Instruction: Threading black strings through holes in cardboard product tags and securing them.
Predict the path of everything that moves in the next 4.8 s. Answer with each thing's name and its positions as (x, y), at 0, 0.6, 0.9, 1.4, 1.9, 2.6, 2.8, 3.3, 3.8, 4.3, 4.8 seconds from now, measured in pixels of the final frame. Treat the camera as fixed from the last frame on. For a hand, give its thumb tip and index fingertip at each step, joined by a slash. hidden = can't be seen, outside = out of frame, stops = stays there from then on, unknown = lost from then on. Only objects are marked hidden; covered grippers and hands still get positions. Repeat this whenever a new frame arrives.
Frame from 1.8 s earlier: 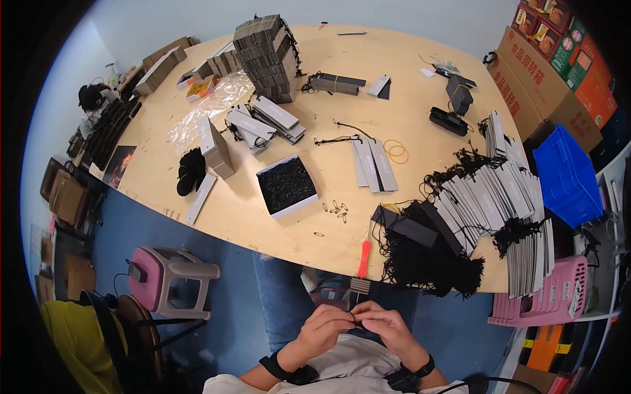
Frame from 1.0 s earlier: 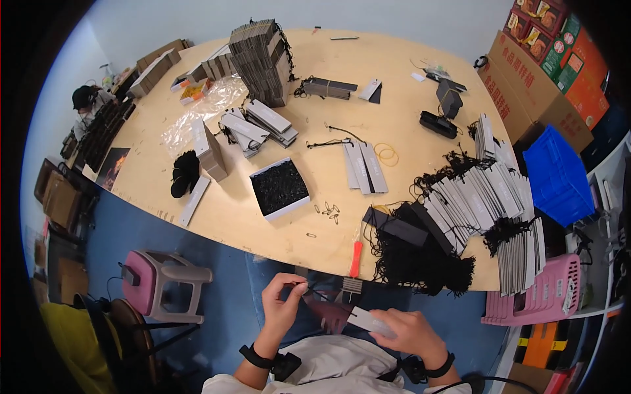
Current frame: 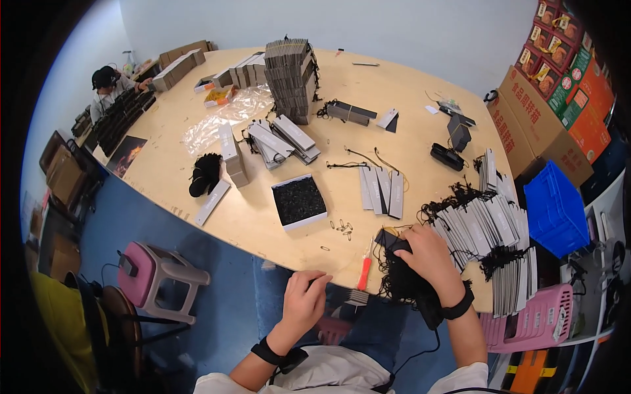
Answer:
dark grey cardboard tag: (396, 244) (432, 236) stops
black string loop: hidden hidden hidden hidden hidden (397, 227) (479, 187) (361, 278) (359, 283) stops
small black safety pin: (324, 248) (324, 248) (324, 248) (324, 248) (324, 248) (321, 257) (325, 253) (342, 268) (351, 279) stops
left hand: (321, 289)/(328, 277) (330, 283)/(333, 271) (331, 284)/(334, 271) (328, 281)/(331, 270) (319, 255)/(317, 244) (314, 261)/(313, 256) (320, 258)/(318, 247) (333, 272)/(331, 266) (346, 282)/(344, 277) (348, 284)/(346, 279) (349, 286)/(347, 282)
right hand: (399, 252)/(406, 240) (426, 241)/(430, 228) (382, 257)/(387, 251) (400, 245)/(404, 240) (372, 252)/(381, 251) (399, 221)/(402, 218) (472, 197)/(475, 193) (366, 283)/(369, 281) (365, 290)/(368, 288) (367, 292)/(370, 293) (366, 295)/(370, 296)

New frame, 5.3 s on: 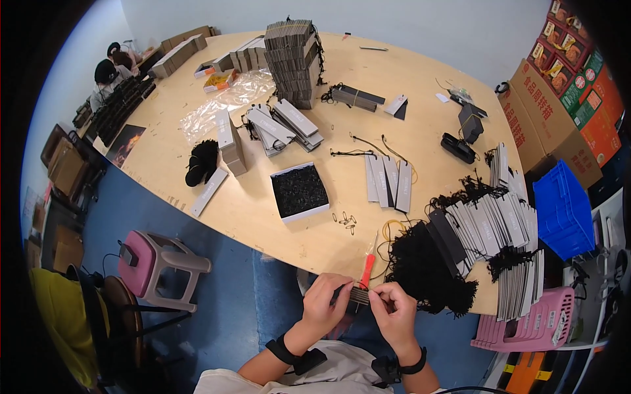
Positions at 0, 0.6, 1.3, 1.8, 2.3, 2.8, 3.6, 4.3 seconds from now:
black string loop: (362, 285) (367, 285) (364, 287) (364, 288) (366, 290) (365, 296) (382, 301) (373, 316)
left hand: (350, 284)/(348, 280) (352, 285)/(351, 282) (351, 286)/(351, 281) (354, 287)/(351, 283) (359, 295)/(355, 288) (348, 287)/(339, 280) (361, 325)/(361, 318) (358, 314)/(351, 285)
right hand: (371, 293)/(374, 294) (375, 291)/(379, 292) (370, 294)/(374, 295) (368, 295)/(373, 293) (369, 294)/(373, 290) (375, 305)/(377, 298) (390, 301)/(394, 297) (370, 328)/(374, 321)

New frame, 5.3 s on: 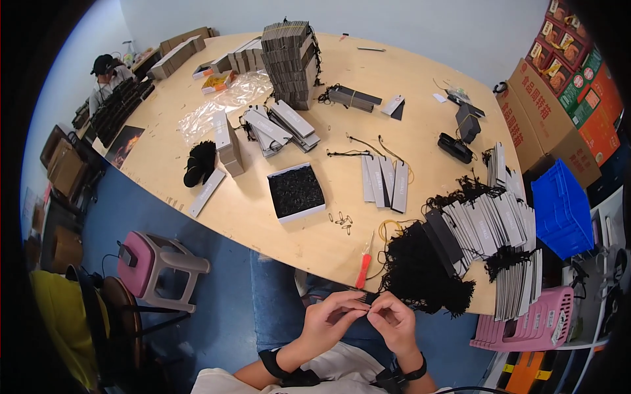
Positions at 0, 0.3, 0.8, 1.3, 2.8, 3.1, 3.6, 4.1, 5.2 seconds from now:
black string loop: (369, 310) (367, 312) (368, 316) (366, 326) (369, 316) (367, 311) (366, 319) (365, 316) (360, 332)
left hand: (361, 315)/(361, 293) (361, 317)/(363, 296) (361, 320)/(367, 295) (362, 327)/(374, 301) (357, 322)/(358, 329) (358, 310)/(365, 308) (360, 321)/(362, 318) (360, 319)/(361, 315) (359, 332)/(360, 334)
right hand: (366, 316)/(369, 312) (365, 316)/(370, 313) (370, 320)/(371, 313) (369, 328)/(368, 323) (375, 312)/(380, 311) (370, 315)/(375, 314) (367, 319)/(370, 314) (366, 315)/(368, 311) (365, 329)/(365, 324)

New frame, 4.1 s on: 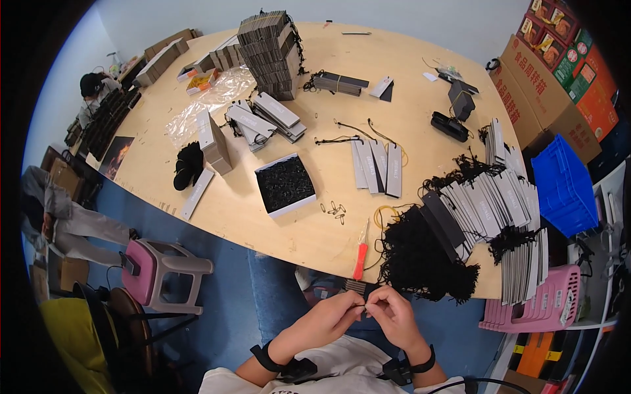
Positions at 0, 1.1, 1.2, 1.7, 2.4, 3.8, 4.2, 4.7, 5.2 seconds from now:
black string loop: (366, 308) (361, 325) (363, 320) (365, 309) (365, 302) (367, 308) (366, 308) (364, 306) (362, 305)
left hand: (360, 312)/(362, 307) (359, 325)/(362, 327) (356, 320)/(359, 323) (360, 314)/(365, 311) (358, 305)/(359, 298) (361, 311)/(362, 307) stops
right hand: (367, 306)/(369, 303) (366, 321)/(366, 316) (364, 318)/(367, 312) (371, 313)/(371, 302) (369, 307)/(373, 300) (373, 309)/(372, 309) (371, 309)/(373, 307) (372, 310)/(373, 305) (374, 311)/(371, 301)

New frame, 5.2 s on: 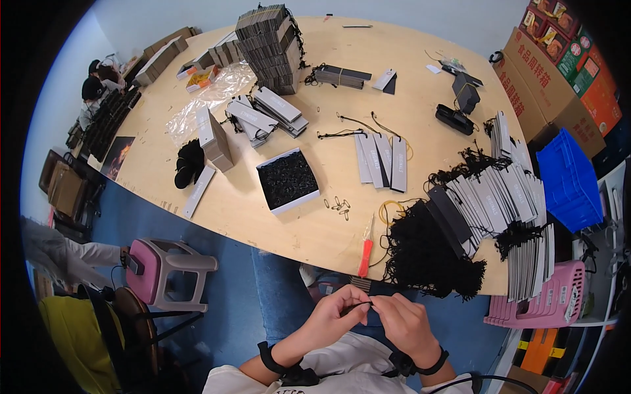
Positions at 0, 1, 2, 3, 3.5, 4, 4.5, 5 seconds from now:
black string loop: (368, 302) (377, 319) (381, 311) (382, 305) (383, 306) (383, 306) (382, 317) (376, 326)
left hand: (366, 309)/(368, 303) (369, 322)/(371, 315) (373, 314)/(376, 313) (375, 308)/(376, 309) (376, 306)/(375, 303) (376, 307)/(377, 306) (375, 317)/(373, 315) (364, 325)/(363, 323)
right hand: (380, 309)/(376, 299) (383, 321)/(383, 316) (387, 317)/(389, 315) (379, 312)/(384, 298) (385, 309)/(387, 302) (376, 313)/(383, 294) (384, 320)/(388, 313) (388, 329)/(388, 325)

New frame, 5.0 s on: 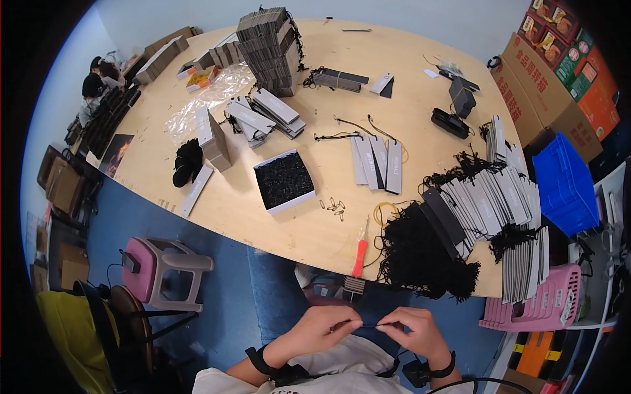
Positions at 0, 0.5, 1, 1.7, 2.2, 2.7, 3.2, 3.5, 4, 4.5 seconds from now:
black string loop: (370, 326) (376, 303) (384, 299) (384, 298) (386, 298) (385, 297) (379, 310) (358, 313) (350, 314) (352, 311)
light grey cardboard tag: hidden hidden hidden hidden (350, 290) (350, 292) (348, 317) (344, 315) (344, 318) (349, 315)
left hand: (358, 325)/(357, 322) (342, 304)/(344, 298) (345, 304)/(348, 295) (338, 300)/(350, 292) (337, 297)/(349, 290) (342, 295)/(344, 288) (344, 316)/(345, 311) (341, 317)/(341, 310) (343, 324)/(344, 318) (347, 319)/(349, 315)
right hand: (382, 329)/(382, 325) (401, 307)/(404, 303) (417, 305)/(420, 302) (418, 306)/(422, 305) (415, 306)/(420, 306) (414, 306)/(418, 304) (402, 305)/(404, 301) (366, 313)/(369, 308) (353, 314)/(353, 311) (356, 312)/(352, 307)

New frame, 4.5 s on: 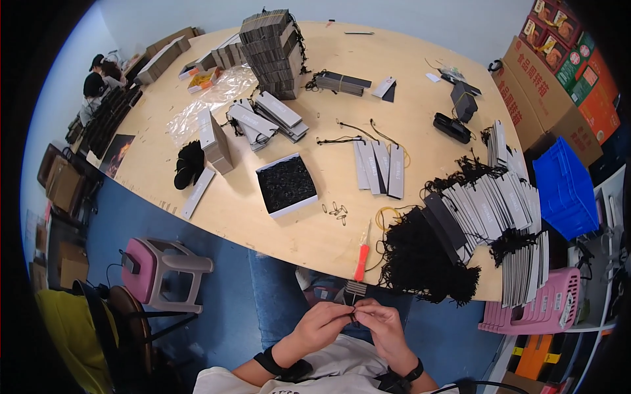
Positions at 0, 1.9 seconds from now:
black string loop: (353, 315) (397, 112)
light grey cardboard tag: (350, 319) (419, 128)
left hand: (348, 322)/(350, 319) (310, 277)/(311, 253)
right hand: (357, 316)/(353, 311) (406, 141)/(423, 128)

